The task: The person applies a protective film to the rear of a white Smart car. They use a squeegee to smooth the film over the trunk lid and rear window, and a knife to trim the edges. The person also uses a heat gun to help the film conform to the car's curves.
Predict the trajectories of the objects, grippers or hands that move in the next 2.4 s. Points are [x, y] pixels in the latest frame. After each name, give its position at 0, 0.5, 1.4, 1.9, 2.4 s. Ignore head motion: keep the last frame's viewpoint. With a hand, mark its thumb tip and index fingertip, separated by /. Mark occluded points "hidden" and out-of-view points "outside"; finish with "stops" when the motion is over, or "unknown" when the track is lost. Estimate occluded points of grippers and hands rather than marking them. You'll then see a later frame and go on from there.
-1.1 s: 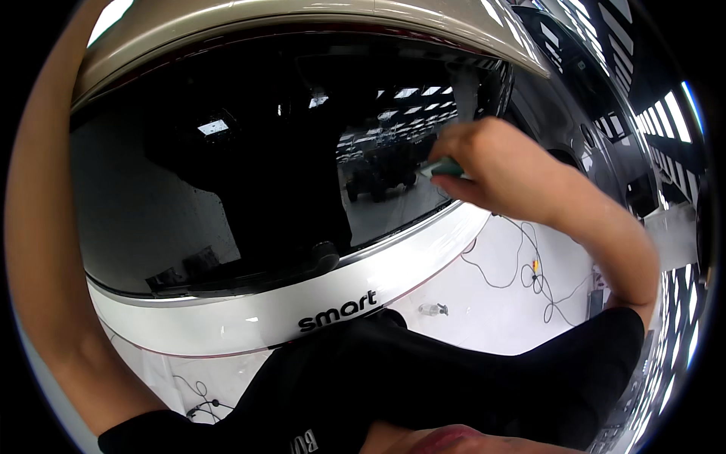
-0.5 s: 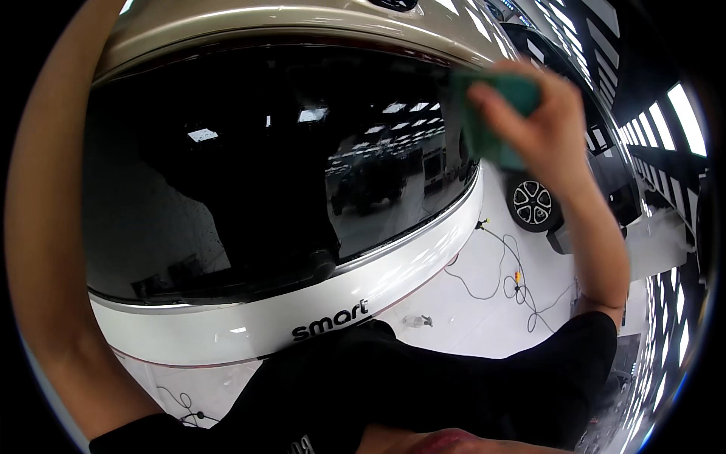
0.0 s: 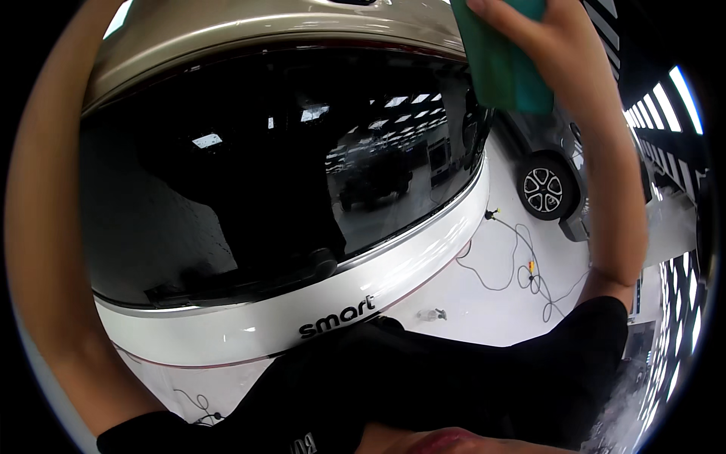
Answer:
green squeegee: [506, 54] [489, 87] [493, 83] [488, 83] [471, 94]
right hand: [461, 16]/[477, 14] [448, 86]/[450, 68] [457, 44]/[466, 45] [395, 103]/[410, 77] [415, 132]/[407, 102]

